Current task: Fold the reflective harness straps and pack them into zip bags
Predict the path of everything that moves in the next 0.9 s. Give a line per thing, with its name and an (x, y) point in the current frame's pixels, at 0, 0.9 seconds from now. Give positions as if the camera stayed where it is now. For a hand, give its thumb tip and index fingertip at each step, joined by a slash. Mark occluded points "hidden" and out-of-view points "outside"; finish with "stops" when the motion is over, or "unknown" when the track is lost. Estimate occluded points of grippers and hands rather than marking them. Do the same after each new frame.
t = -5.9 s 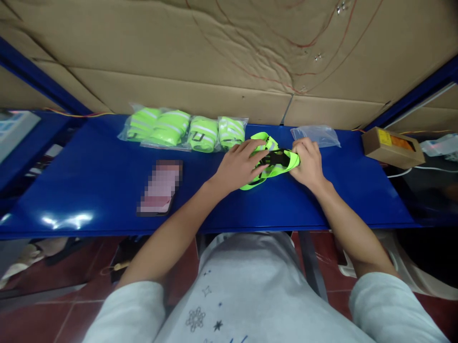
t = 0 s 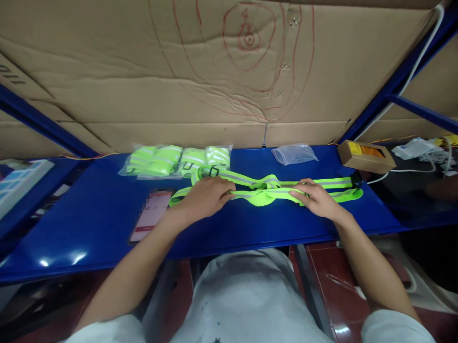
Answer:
neon green reflective harness with black buckle: (266, 191) (264, 171)
left hand: (233, 194)/(231, 196) (232, 179)/(223, 183)
right hand: (293, 192)/(292, 196) (301, 172)/(301, 180)

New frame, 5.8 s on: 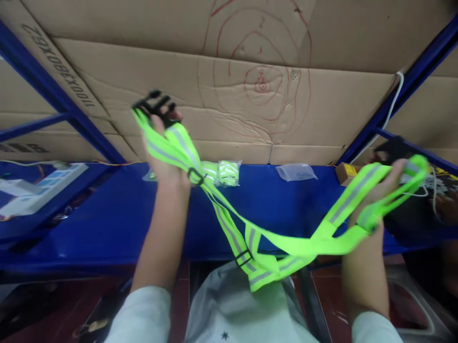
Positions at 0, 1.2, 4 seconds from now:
neon green reflective harness with black buckle: (276, 244) (256, 202) (294, 176)
left hand: (152, 112)/(158, 102) (235, 151)/(241, 146) (271, 185)/(277, 180)
right hand: (404, 160)/(384, 157) (305, 149)/(297, 148) (341, 121)/(341, 133)

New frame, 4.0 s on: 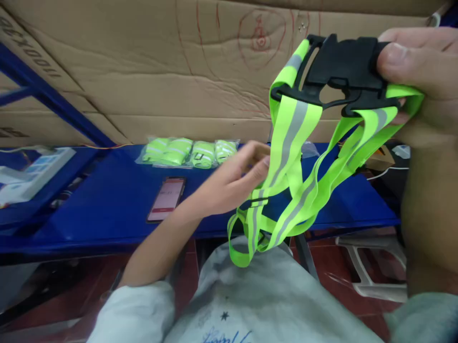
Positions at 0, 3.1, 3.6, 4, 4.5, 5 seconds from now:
neon green reflective harness with black buckle: (301, 148) (220, 140) (241, 138) (275, 133) (259, 168) (270, 184)
right hand: (371, 62)/(364, 87) (302, 192)/(308, 180) (297, 209)/(287, 193) (348, 65)/(313, 26) (289, 126)/(286, 114) (274, 163)/(288, 155)

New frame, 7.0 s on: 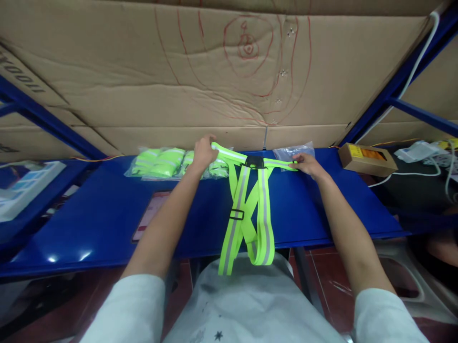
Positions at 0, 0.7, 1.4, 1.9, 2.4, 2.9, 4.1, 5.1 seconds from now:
neon green reflective harness with black buckle: (250, 202) (254, 204) (250, 214) (251, 215) (259, 212) (255, 214) (258, 194) (260, 198)
left hand: (217, 153)/(216, 141) (275, 170)/(275, 156) (250, 185)/(256, 178) (254, 177)/(259, 172) (253, 172)/(258, 166) (252, 172)/(257, 166) (251, 170)/(260, 159) (249, 173)/(266, 166)
right hand: (288, 166)/(293, 160) (287, 154)/(292, 150) (258, 166)/(256, 165) (275, 217)/(257, 214) (267, 271)/(264, 260) (282, 262)/(269, 256) (261, 162)/(262, 152) (262, 249)/(244, 240)

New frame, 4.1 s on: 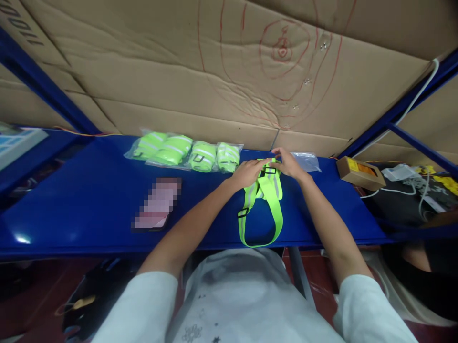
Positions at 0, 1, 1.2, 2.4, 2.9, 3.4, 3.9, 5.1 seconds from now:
neon green reflective harness with black buckle: (263, 193) (264, 198) (263, 201) (265, 184) (265, 188) (269, 183) (267, 182) (269, 178)
left hand: (260, 169)/(270, 160) (257, 172)/(274, 168) (256, 172)/(273, 167) (258, 173)/(264, 173) (266, 170)/(268, 159) (266, 173)/(268, 161) (262, 175)/(261, 153) (274, 185)/(269, 172)
right hand: (270, 163)/(271, 153) (269, 246)/(254, 236) (260, 272)/(257, 268) (266, 159)/(269, 157) (268, 163)/(265, 162) (273, 164)/(274, 166) unknown

